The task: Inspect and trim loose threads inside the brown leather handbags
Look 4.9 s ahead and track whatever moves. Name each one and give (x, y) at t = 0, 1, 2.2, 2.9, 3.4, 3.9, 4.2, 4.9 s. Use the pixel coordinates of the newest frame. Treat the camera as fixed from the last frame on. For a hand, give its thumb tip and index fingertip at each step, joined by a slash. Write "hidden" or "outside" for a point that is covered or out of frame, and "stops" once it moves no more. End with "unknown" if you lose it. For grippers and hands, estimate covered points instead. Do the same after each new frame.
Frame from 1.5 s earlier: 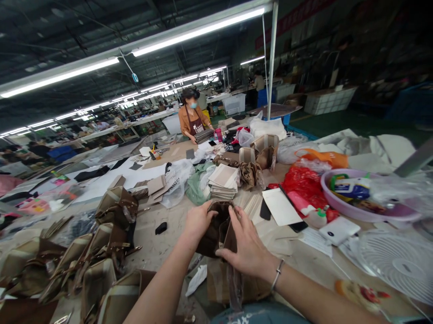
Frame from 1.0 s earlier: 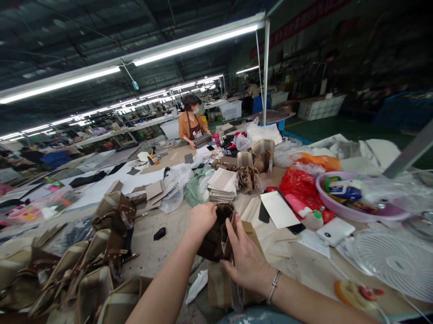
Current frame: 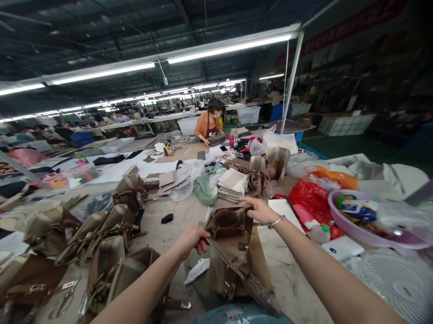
right hand: (251, 214)/(237, 201) (239, 215)/(236, 215) (234, 214)/(232, 213) (234, 210)/(233, 213) (227, 212)/(226, 208) (226, 209)/(230, 213) (226, 209)/(233, 214) (221, 210)/(227, 213)

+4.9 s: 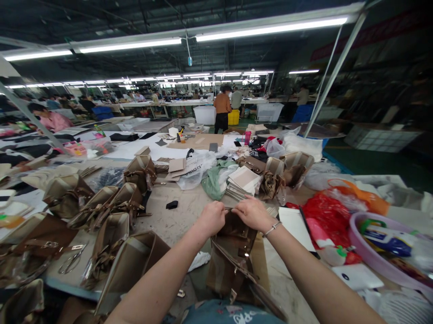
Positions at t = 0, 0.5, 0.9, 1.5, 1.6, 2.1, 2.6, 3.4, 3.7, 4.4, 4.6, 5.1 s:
brown leather handbag: (233, 241) (233, 240) (234, 238) (237, 238) (238, 237) (238, 237) (238, 237) (238, 237) (238, 237) (239, 234) stops
left hand: (225, 211)/(224, 214) (224, 212)/(224, 215) (225, 220)/(221, 199) (225, 211)/(226, 206) (226, 209)/(227, 207) (226, 207)/(227, 209) (224, 210)/(228, 200) (229, 206)/(231, 206) (224, 216)/(224, 201) (219, 210)/(221, 203) (219, 209)/(221, 203) (220, 206)/(221, 204)
right hand: (233, 210)/(237, 215) (229, 213)/(230, 212) (230, 209)/(234, 213) (238, 210)/(242, 215) (238, 210)/(243, 215) (233, 211)/(234, 210) (232, 208)/(231, 207) (231, 210)/(229, 207) (232, 206)/(234, 209) (232, 214)/(231, 207) (233, 209)/(229, 202) (228, 207)/(225, 200)

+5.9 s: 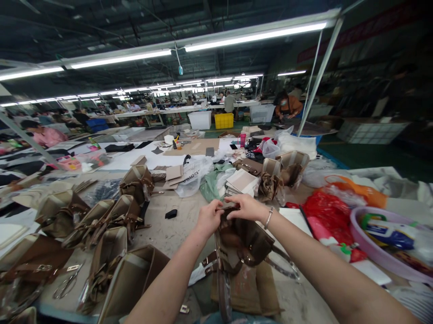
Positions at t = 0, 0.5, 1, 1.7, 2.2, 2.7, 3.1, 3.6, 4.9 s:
brown leather handbag: (244, 237) (241, 237) (238, 239) (239, 237) (224, 239) (211, 251) (228, 256) (222, 250) (206, 240)
left hand: (221, 212)/(223, 207) (221, 211)/(222, 208) (226, 215)/(227, 207) (233, 204)/(230, 205) (221, 202)/(219, 203) (215, 208)/(212, 208) (227, 213)/(222, 214) (221, 209)/(218, 210) (204, 204)/(202, 205)
right hand: (227, 215)/(224, 202) (230, 207)/(229, 208) (259, 201)/(251, 199) (308, 321)/(310, 300) (292, 301)/(296, 288) (261, 290)/(262, 269) (264, 308)/(256, 294) (266, 310)/(262, 307) (255, 318)/(254, 308)

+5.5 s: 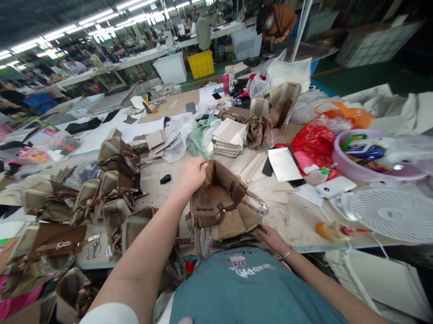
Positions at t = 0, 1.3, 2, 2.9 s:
brown leather handbag: (215, 196) (226, 203) (226, 199) (224, 206)
left hand: (206, 165)/(206, 165) (217, 168)/(222, 167) stops

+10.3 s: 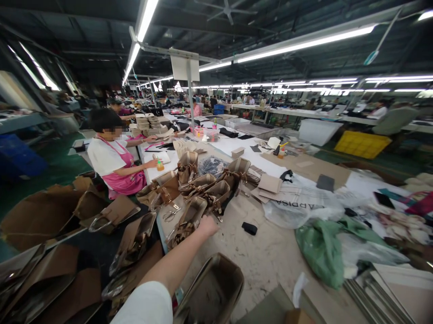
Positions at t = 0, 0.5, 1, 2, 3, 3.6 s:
brown leather handbag: (218, 196) (219, 195) (285, 230) hidden outside outside
left hand: (218, 224)/(212, 219) (218, 210)/(214, 212) (290, 215)/(290, 224) outside outside outside

